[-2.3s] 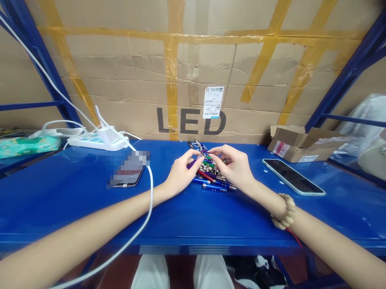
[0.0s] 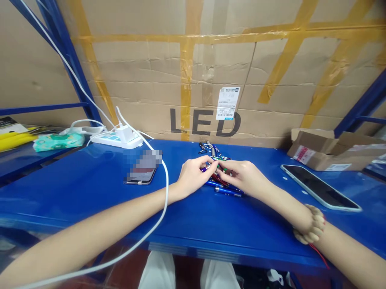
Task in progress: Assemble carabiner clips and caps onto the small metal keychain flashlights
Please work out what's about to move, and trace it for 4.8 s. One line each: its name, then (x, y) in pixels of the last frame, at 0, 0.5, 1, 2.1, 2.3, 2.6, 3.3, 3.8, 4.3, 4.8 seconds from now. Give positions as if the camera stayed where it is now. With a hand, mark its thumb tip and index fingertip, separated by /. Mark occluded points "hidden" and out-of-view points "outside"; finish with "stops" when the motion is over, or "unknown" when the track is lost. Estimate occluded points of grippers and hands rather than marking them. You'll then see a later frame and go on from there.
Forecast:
purple carabiner clip: hidden hidden (220, 161) (236, 154) hidden hidden hidden hidden hidden hidden
left hand: (217, 163)/(217, 168) (216, 165)/(218, 169) (218, 164)/(217, 167) (213, 164)/(216, 159) (213, 164)/(218, 158) (216, 166)/(220, 161) (218, 167)/(220, 165) (205, 161)/(212, 160) (207, 164)/(214, 163) (208, 167)/(222, 171)
right hand: (218, 172)/(217, 175) (217, 171)/(223, 181) (220, 167)/(220, 173) (240, 155)/(242, 164) (238, 157)/(238, 160) (223, 160)/(221, 163) (224, 159)/(220, 159) (227, 158)/(223, 158) (224, 164)/(223, 166) (227, 161)/(222, 162)

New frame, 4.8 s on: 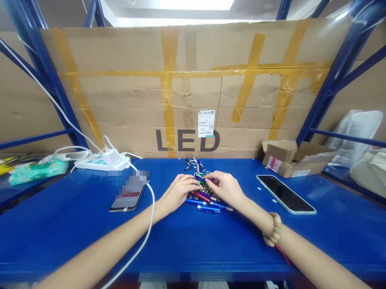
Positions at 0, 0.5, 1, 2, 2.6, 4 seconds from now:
black keychain flashlight: hidden (189, 167) (190, 163) (186, 166) (182, 172) (184, 179)
left hand: (191, 187)/(204, 189) (185, 169)/(187, 168) (189, 162)/(187, 165) (183, 160)/(188, 165) (188, 170)/(189, 171) (186, 174)/(187, 182)
right hand: (207, 179)/(204, 180) (206, 182)/(199, 183) (203, 187)/(194, 187) (192, 161)/(194, 171) (193, 172)/(186, 169) (193, 174)/(189, 176)

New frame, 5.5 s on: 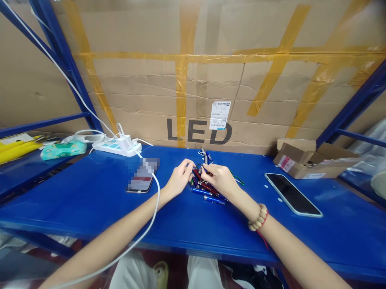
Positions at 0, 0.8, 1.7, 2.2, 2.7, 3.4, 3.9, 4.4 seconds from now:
left hand: (193, 164)/(195, 168) (194, 168)/(197, 155) (188, 168)/(190, 157) (187, 169)/(190, 161) (187, 169)/(190, 162) stops
right hand: (202, 169)/(204, 176) (208, 164)/(206, 164) (213, 163)/(214, 164) (210, 168)/(213, 173) (208, 177)/(209, 171) (204, 174)/(202, 166) (205, 171)/(205, 165) (209, 168)/(208, 169)

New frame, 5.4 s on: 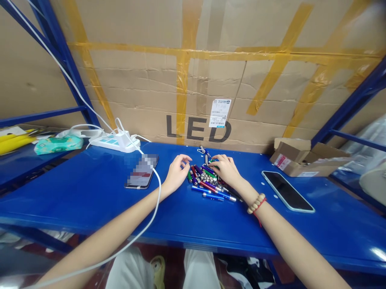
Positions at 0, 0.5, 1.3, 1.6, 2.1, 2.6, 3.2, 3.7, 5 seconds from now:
silver keychain flashlight: (206, 158) (206, 158) (211, 159) (215, 158) (208, 164) (202, 165) (195, 162) (195, 162) (198, 168)
silver carabiner clip: hidden hidden hidden (211, 152) (208, 152) (202, 160) (199, 162) stops
left hand: (186, 165)/(192, 161) (186, 165)/(191, 162) (186, 165)/(191, 162) (187, 165)/(192, 162) (197, 163)/(198, 159) (197, 158)/(199, 170) (196, 159)/(196, 163) (197, 161)/(198, 163) (201, 168)/(197, 167)
right hand: (211, 165)/(208, 167) (210, 166)/(209, 168) (210, 162)/(210, 165) (214, 156)/(213, 156) (211, 151)/(210, 151) (206, 158)/(204, 154) (203, 162)/(199, 160) stops

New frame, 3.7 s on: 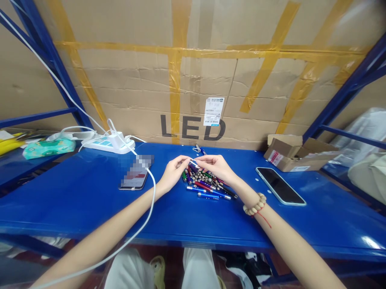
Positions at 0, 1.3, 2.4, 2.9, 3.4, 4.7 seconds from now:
silver keychain flashlight: (186, 161) (189, 167) (188, 163) (188, 168) (185, 170) (193, 175)
silver carabiner clip: (194, 163) (194, 161) (195, 162) (195, 166) hidden (201, 157)
left hand: (191, 160)/(193, 162) (195, 167)/(192, 167) (192, 159)/(189, 166) (193, 167)/(193, 167) (190, 165)/(187, 172) (198, 174)/(198, 175)
right hand: (197, 163)/(193, 161) (196, 161)/(195, 161) (194, 167)/(191, 158) (194, 171)/(194, 173) (193, 172)/(195, 174) (202, 158)/(201, 163)

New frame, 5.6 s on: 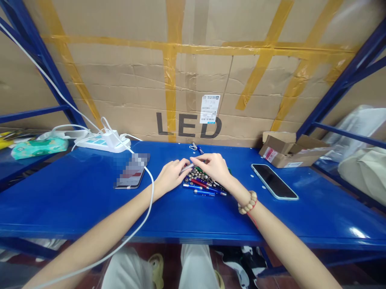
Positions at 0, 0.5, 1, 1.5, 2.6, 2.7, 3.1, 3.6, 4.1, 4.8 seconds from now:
left hand: (191, 169)/(190, 166) (188, 165)/(189, 165) (192, 169)/(194, 168) (186, 168)/(193, 167) (194, 173)/(196, 167) (193, 172)/(195, 167) (192, 170)/(194, 168) (192, 170)/(194, 168) (185, 163)/(188, 162) (194, 171)/(197, 172)
right hand: (193, 158)/(193, 161) (191, 158)/(190, 159) (202, 150)/(200, 151) (200, 158)/(200, 160) (198, 162)/(198, 158) (198, 162)/(199, 159) (201, 161)/(202, 162) (202, 159)/(205, 164) (202, 159)/(205, 158) (202, 161)/(205, 160)

